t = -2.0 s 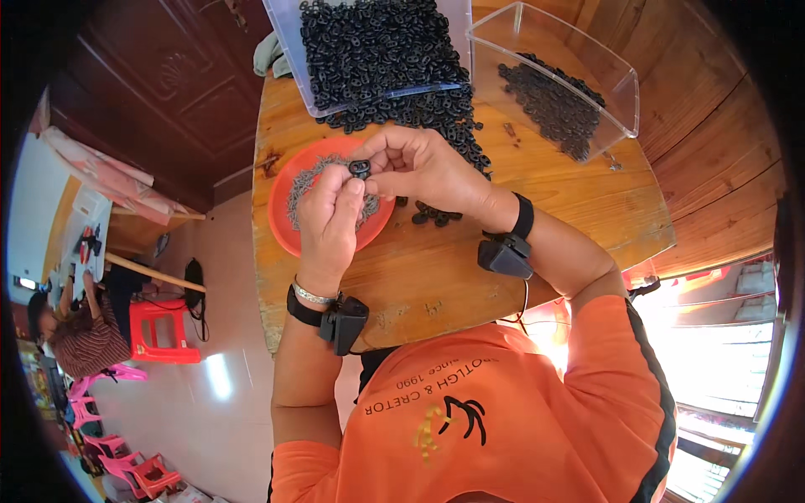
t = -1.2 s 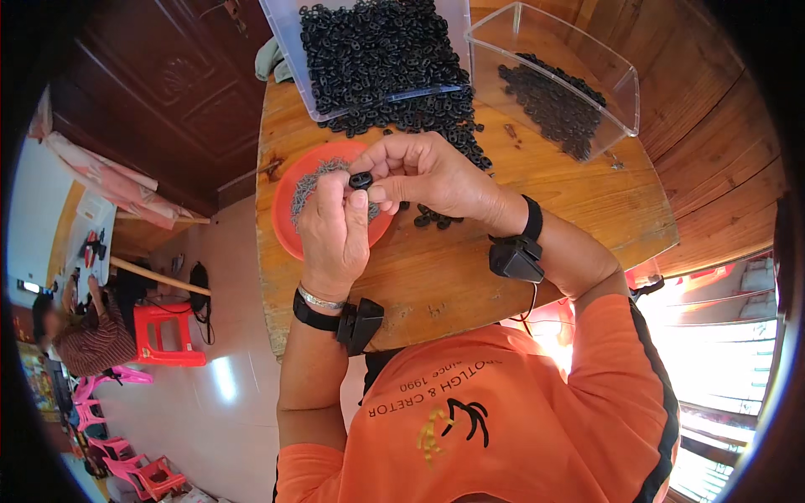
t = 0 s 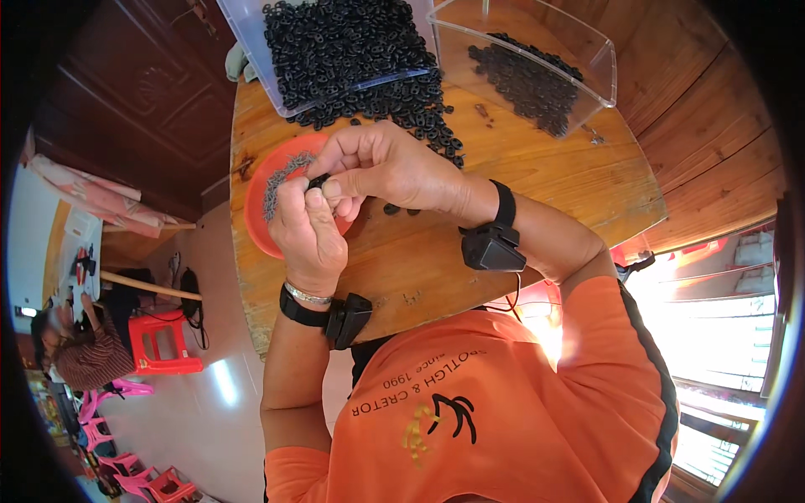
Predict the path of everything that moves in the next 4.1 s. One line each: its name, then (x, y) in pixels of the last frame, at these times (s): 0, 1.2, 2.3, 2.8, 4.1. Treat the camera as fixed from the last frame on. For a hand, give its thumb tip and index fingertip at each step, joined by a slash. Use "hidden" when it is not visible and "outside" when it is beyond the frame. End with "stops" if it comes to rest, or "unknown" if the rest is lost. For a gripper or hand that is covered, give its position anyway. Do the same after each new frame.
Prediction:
black oval plastic clip half: hidden hidden (345, 174) (327, 174) (251, 168)
left hand: (313, 190)/(315, 182) (305, 171)/(310, 179) (342, 181)/(343, 180) (320, 172)/(336, 180) (245, 171)/(256, 169)
right hand: (327, 188)/(311, 181) (410, 159)/(406, 151) (350, 175)/(344, 168) (336, 171)/(331, 164) (332, 194)/(330, 187)

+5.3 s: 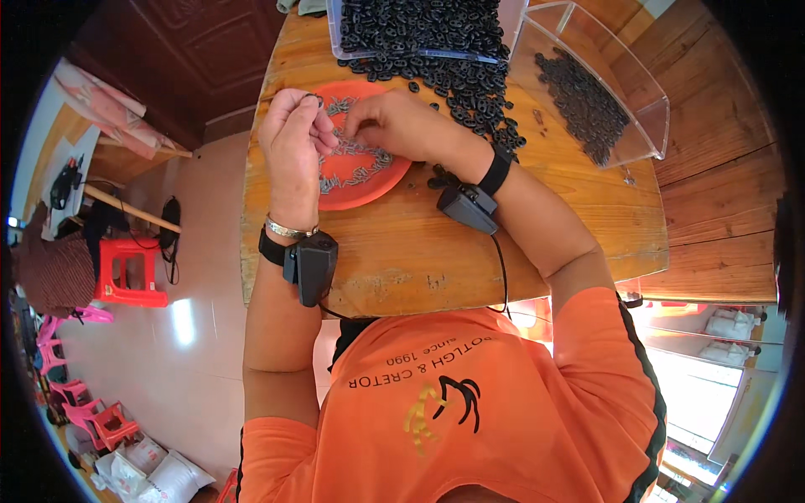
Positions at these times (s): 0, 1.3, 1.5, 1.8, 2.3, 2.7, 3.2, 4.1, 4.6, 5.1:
black oval plastic clip half: (312, 97) (336, 110) (338, 110) (329, 109) (310, 99) (328, 102) (325, 95) (327, 92) (359, 197) (367, 273)
small metal spring pin: hidden hidden hidden hidden hidden hidden hidden hidden (418, 154) (391, 250)
left hand: (308, 98)/(319, 107) (323, 108)/(334, 114) (325, 110)/(336, 116) (314, 105)/(324, 110) (297, 99)/(307, 100) (315, 98)/(324, 103) (315, 94)/(323, 100) (314, 92)/(325, 98) (349, 197)/(362, 206) (362, 279)/(366, 274)
right hand: (363, 140)/(355, 135) (350, 111)/(341, 109) (353, 117)/(345, 116) (353, 130)/(347, 124) (366, 171)/(360, 167) (351, 179)/(342, 172) (357, 161)/(347, 154) (377, 109)/(375, 103) (413, 175)/(419, 174) (398, 258)/(391, 264)

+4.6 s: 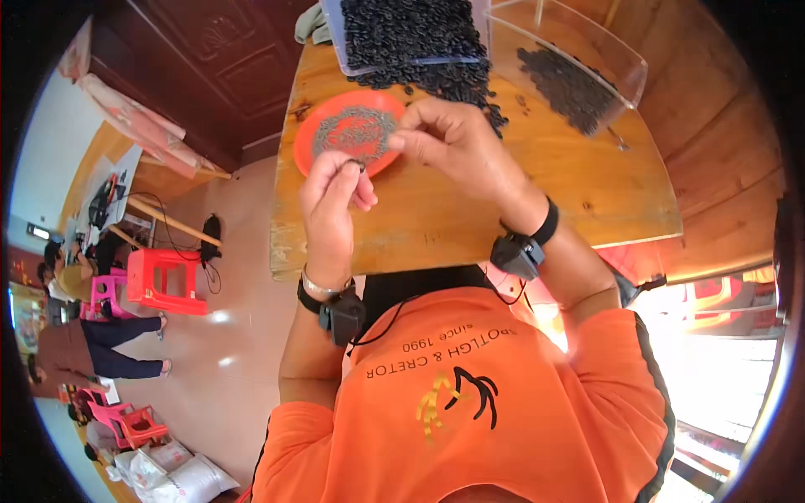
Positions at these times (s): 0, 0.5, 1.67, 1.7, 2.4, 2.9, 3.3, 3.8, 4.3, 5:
black oval plastic clip half: (358, 163) (371, 230) (373, 231) (374, 231) (365, 235) (352, 239) (352, 237) (374, 208) (390, 206) (384, 206)
small metal spring pin: (398, 127) (388, 207) (381, 233) (382, 233) (369, 231) (356, 233) (357, 232) (377, 201) (393, 200) (386, 199)
black oval plastic clip half: hidden hidden hidden hidden hidden hidden (420, 149) (414, 167) (413, 180) (401, 180)
left hand: (350, 163)/(362, 171) (367, 233)/(371, 232) (371, 238)/(370, 237) (373, 237)/(371, 237) (362, 240)/(367, 241) (350, 242)/(356, 242) (350, 239)/(357, 240) (367, 210)/(375, 214) (381, 206)/(390, 211) (376, 208)/(386, 209)
right hand: (395, 141)/(402, 143) (394, 212)/(391, 220) (386, 225)/(390, 226) (386, 225)/(391, 225) (392, 213)/(396, 205) (434, 156)/(429, 152) (428, 150)/(417, 143) (420, 169)/(403, 160) (420, 184)/(406, 180) (405, 180)/(392, 173)

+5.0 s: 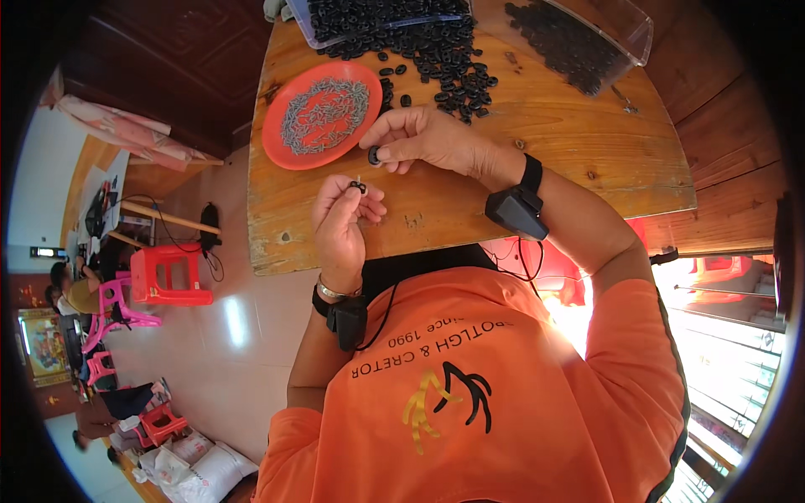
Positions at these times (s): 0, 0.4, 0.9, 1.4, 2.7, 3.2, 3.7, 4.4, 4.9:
black oval plastic clip half: (375, 156) (365, 172) (369, 179) (367, 177) (368, 169) (368, 167) (368, 169) (364, 174) (360, 172)
right hand: (378, 155)/(364, 149) (372, 180)/(360, 171) (374, 189)/(363, 180) (375, 186)/(361, 174) (372, 171)/(365, 163) (374, 169)/(362, 163) (373, 170)/(363, 163) (372, 175)/(364, 166) (373, 174)/(356, 165)

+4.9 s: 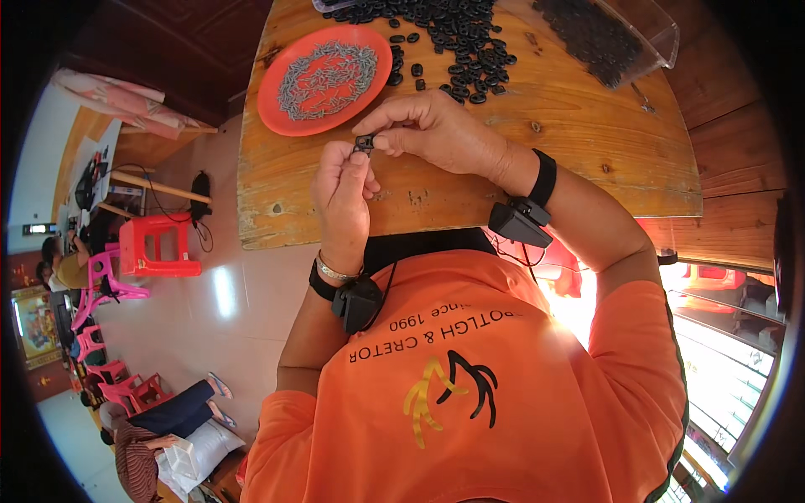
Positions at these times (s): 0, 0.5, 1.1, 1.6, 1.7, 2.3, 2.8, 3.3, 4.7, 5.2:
left hand: (360, 153)/(367, 160) (364, 158)/(368, 165) (361, 152)/(366, 162) (358, 148)/(363, 159) (358, 148)/(363, 160) (356, 155)/(361, 164) (357, 150)/(362, 159) (354, 148)/(360, 157) (364, 160)/(353, 144) (359, 159)/(355, 150)
right hand: (379, 144)/(361, 134) (378, 144)/(363, 135) (374, 148)/(359, 134) (373, 160)/(358, 135) (372, 160)/(357, 136) (377, 152)/(359, 135) (377, 141)/(363, 130) (376, 147)/(361, 133) (381, 166)/(351, 134) (378, 158)/(352, 130)

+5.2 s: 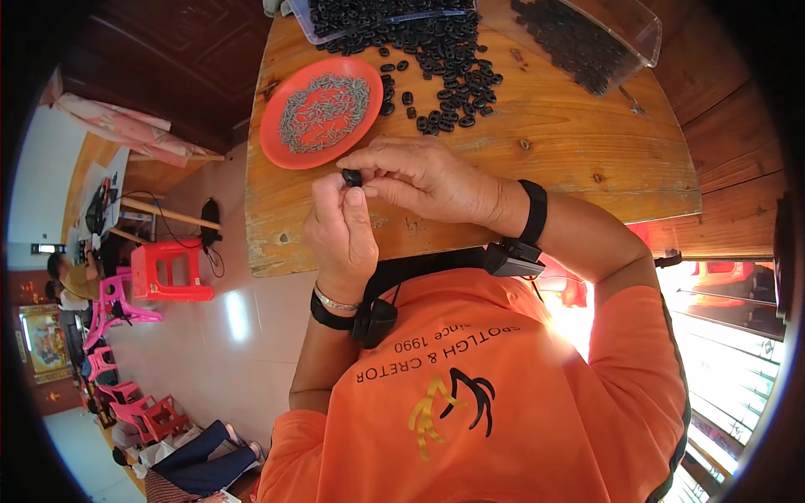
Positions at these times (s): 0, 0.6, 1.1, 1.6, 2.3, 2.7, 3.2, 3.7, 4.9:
black oval plastic clip half: (352, 181) (359, 179) (362, 182) (365, 183) (369, 184) hidden hidden hidden hidden
black oval plastic clip half: (352, 176) (360, 174) (364, 177) (367, 178) (371, 183) hidden hidden hidden hidden
left hand: (354, 189)/(351, 180) (354, 185)/(367, 190) (354, 187)/(366, 197) (352, 182)/(366, 197) (363, 183)/(377, 197) (360, 186)/(377, 199) (363, 183)/(381, 189) (374, 184)/(387, 189) (346, 176)/(358, 172)
right hand: (371, 187)/(345, 162) (374, 189)/(352, 167) (374, 194)/(355, 170) (374, 197)/(360, 174) (382, 196)/(381, 182) (384, 202)/(383, 187) (423, 77)/(421, 62) (453, 53)/(444, 47) (360, 157)/(362, 163)

